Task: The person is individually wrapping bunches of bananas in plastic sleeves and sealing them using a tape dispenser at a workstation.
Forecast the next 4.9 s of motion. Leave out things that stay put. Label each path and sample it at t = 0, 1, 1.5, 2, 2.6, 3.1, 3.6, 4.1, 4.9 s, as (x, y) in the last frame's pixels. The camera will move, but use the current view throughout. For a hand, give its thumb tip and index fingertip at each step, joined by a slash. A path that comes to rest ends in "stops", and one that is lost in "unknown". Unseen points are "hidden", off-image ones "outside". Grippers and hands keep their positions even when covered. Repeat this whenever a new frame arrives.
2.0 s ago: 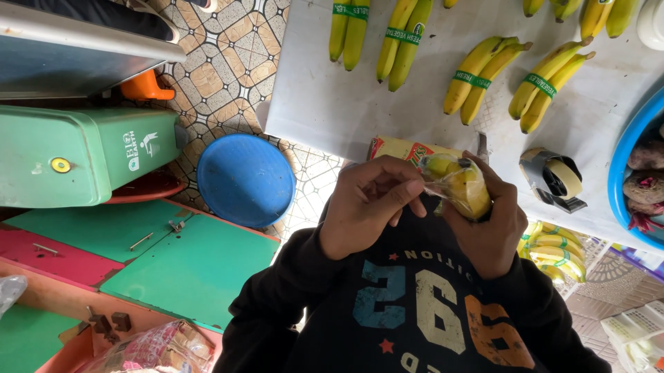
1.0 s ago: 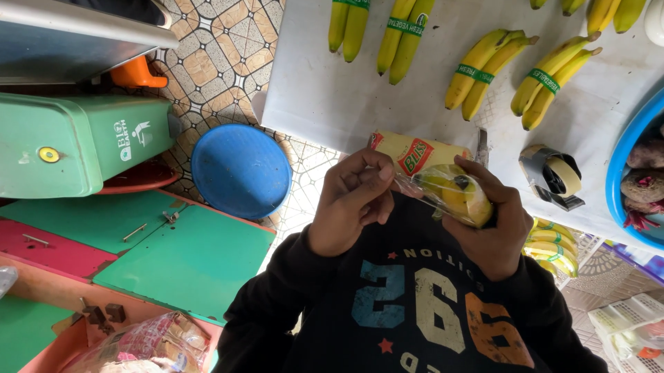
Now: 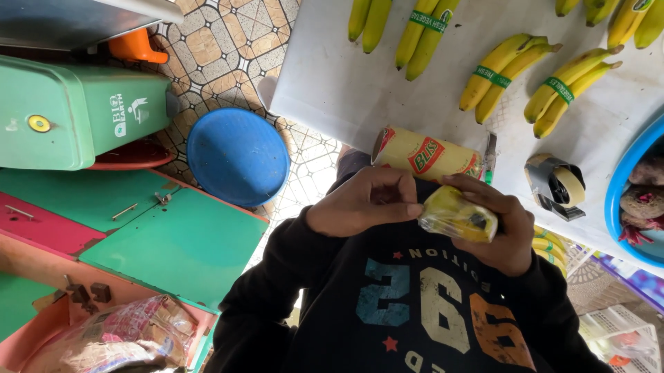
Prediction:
banana bunch in clear plastic wrap: (459, 216) (475, 204) (475, 196) (476, 200) (470, 197) (475, 184) (477, 184) (466, 187) (443, 199)
left hand: (419, 210)/(416, 211) (453, 214)/(457, 185) (445, 206)/(448, 185) (452, 205)/(460, 194) (443, 194)/(450, 192) (465, 192)/(471, 191) (464, 186)/(456, 176) (450, 177)/(450, 172) (438, 196)/(455, 150)
right hand: (447, 239)/(463, 197) (457, 218)/(484, 188) (459, 214)/(483, 182) (453, 215)/(472, 180) (447, 210)/(471, 178) (451, 184)/(483, 166) (446, 191)/(478, 167) (440, 197)/(466, 170) (438, 216)/(448, 177)

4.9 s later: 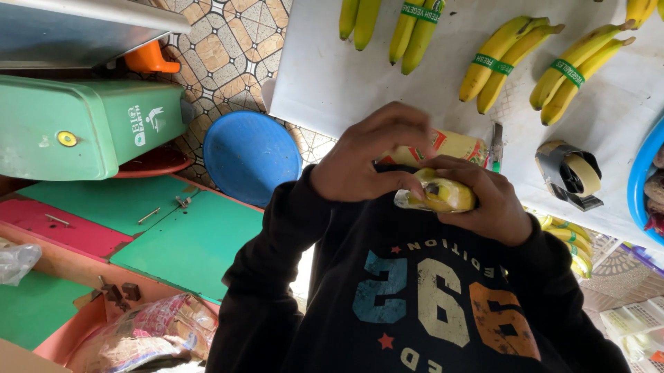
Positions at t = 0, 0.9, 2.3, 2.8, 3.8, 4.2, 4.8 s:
banana bunch in clear plastic wrap: (437, 194) (476, 116) (346, 165) (354, 166) (354, 189) (363, 188) (361, 187)
yellow and red plastic wrap roll: (438, 148) (438, 148) (430, 168) (429, 170) (422, 174) (420, 173) (438, 175)
left hand: (424, 193)/(437, 146) (423, 179)/(436, 105) (366, 176)/(353, 152) (376, 179)/(359, 154) (370, 205)/(363, 183) (391, 199)/(380, 179) (386, 182)/(383, 180)
right hand: (432, 212)/(441, 171) (487, 102)/(481, 100) (415, 163)/(423, 133) (389, 165)/(391, 161) (412, 135)/(411, 138) (411, 144)/(410, 146) (413, 151)/(409, 153)

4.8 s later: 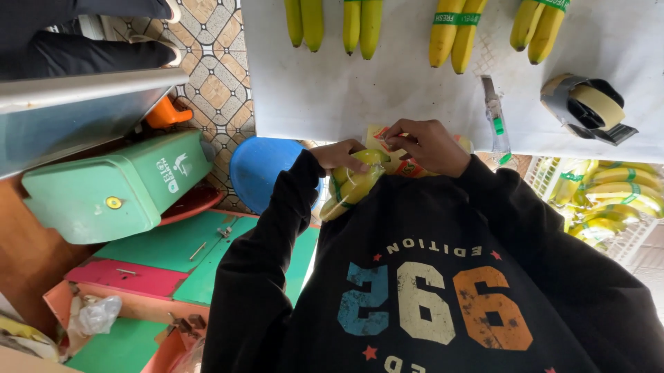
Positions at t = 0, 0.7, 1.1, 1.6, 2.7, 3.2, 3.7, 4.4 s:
banana bunch in clear plastic wrap: (352, 184) (360, 186) (358, 185) (361, 174) (350, 156) (361, 132) (365, 125) (349, 115)
yellow and red plastic wrap roll: (416, 154) (429, 145) (425, 145) (423, 146) (419, 145) (426, 146) (424, 150) (416, 146)
left hand: (373, 174)/(375, 171) (373, 125)/(388, 163) (383, 141)/(386, 157) (382, 129)/(385, 149) (385, 124)/(381, 99) (403, 126)/(407, 86) (378, 162)/(413, 107) (363, 155)/(396, 131)
right hand: (391, 136)/(388, 139) (391, 147)/(388, 147) (407, 154)/(387, 142) (417, 152)/(414, 150) (443, 154)/(444, 150) (405, 140)/(401, 106) (413, 127)/(393, 116) (410, 152)/(411, 124)

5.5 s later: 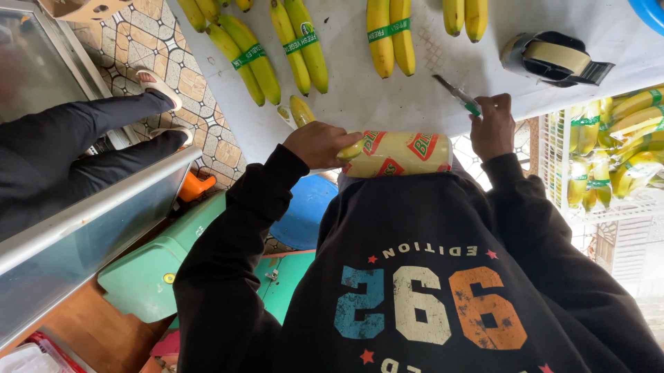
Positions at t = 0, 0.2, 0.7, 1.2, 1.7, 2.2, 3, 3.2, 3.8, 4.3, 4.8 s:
banana bunch in clear plastic wrap: (316, 128) (315, 129) (312, 147) (312, 155) (306, 153) (306, 153) (304, 154) (303, 154) (304, 160) (302, 163) (304, 168)
clear and green utility knife: (465, 100) (443, 115) (414, 137) (412, 131) (476, 137) (451, 144) (457, 140) (464, 145) (462, 143) (497, 132) (379, 140)
left hand: (345, 165)/(362, 137) (343, 168)/(361, 140) (340, 183)/(361, 153) (340, 189)/(358, 163) (337, 187)/(355, 160) (337, 187)/(354, 158) (335, 189)/(351, 160) (335, 189)/(351, 160) (335, 195)/(349, 167) (332, 192)/(346, 170) (336, 202)/(346, 175)
right hand: (473, 116)/(474, 101) (438, 134)/(441, 102) (390, 141)/(375, 134) (390, 143)/(376, 142) (448, 154)/(430, 151) (424, 160)/(412, 155) (433, 158)/(414, 152) (440, 164)/(427, 162) (439, 159)/(420, 158) (469, 154)/(448, 147) (357, 153)/(343, 148)

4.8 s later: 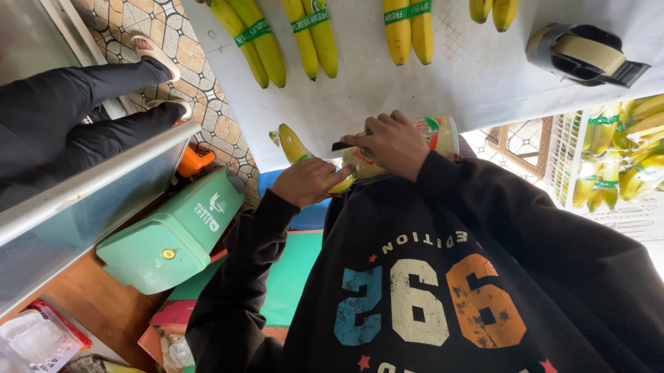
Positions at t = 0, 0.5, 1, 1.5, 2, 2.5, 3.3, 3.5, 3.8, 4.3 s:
banana bunch in clear plastic wrap: (306, 157) (308, 160) (310, 164) (292, 168) (275, 189) (298, 199) (288, 203) (296, 200) (292, 203) (287, 206)
clear and green utility knife: (387, 135) (431, 123) (404, 131) (468, 92) (465, 82) (454, 105) stops
left hand: (337, 195)/(350, 167) (337, 195)/(353, 168) (336, 200)/(352, 174) (331, 199)/(333, 165) (306, 213)/(285, 170) (342, 218)/(311, 178) (339, 218)/(311, 193) (341, 220)/(317, 196) (337, 218)/(316, 196) (334, 218)/(312, 199)
right hand: (363, 146)/(348, 140) (404, 139)/(384, 128) (376, 153)/(363, 152) (451, 99)/(441, 75) (478, 78)/(475, 63) (327, 174)/(330, 168) (384, 181)/(357, 183) (367, 184)/(345, 188) (357, 183)/(356, 189) (350, 187)/(350, 161)

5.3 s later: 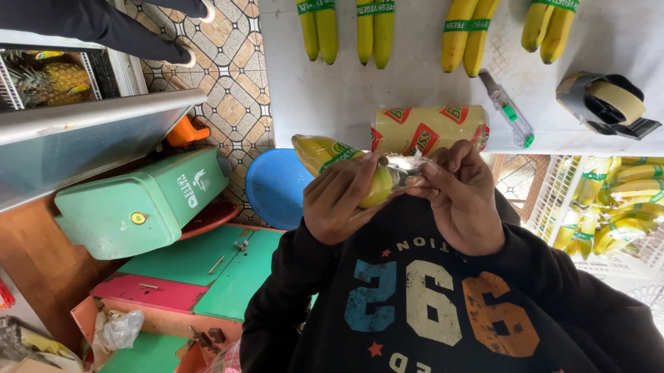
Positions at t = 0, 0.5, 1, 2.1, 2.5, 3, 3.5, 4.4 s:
banana bunch in clear plastic wrap: (345, 167) (367, 178) (387, 180) (374, 167) (374, 171) (397, 183) (399, 180) (405, 180)
left hand: (397, 181)/(382, 153) (413, 199)/(401, 172) (427, 190)/(405, 155) (420, 173)/(394, 141) (421, 172)/(393, 143) (432, 204)/(408, 157) (433, 199)/(409, 155) (430, 210)/(406, 150)
right hand: (432, 168)/(451, 169) (430, 178)/(452, 180) (435, 169)/(453, 165) (407, 178)/(415, 175) (419, 175)/(419, 186) (436, 202)/(449, 177) (434, 180)/(438, 175) (449, 203)/(431, 188)

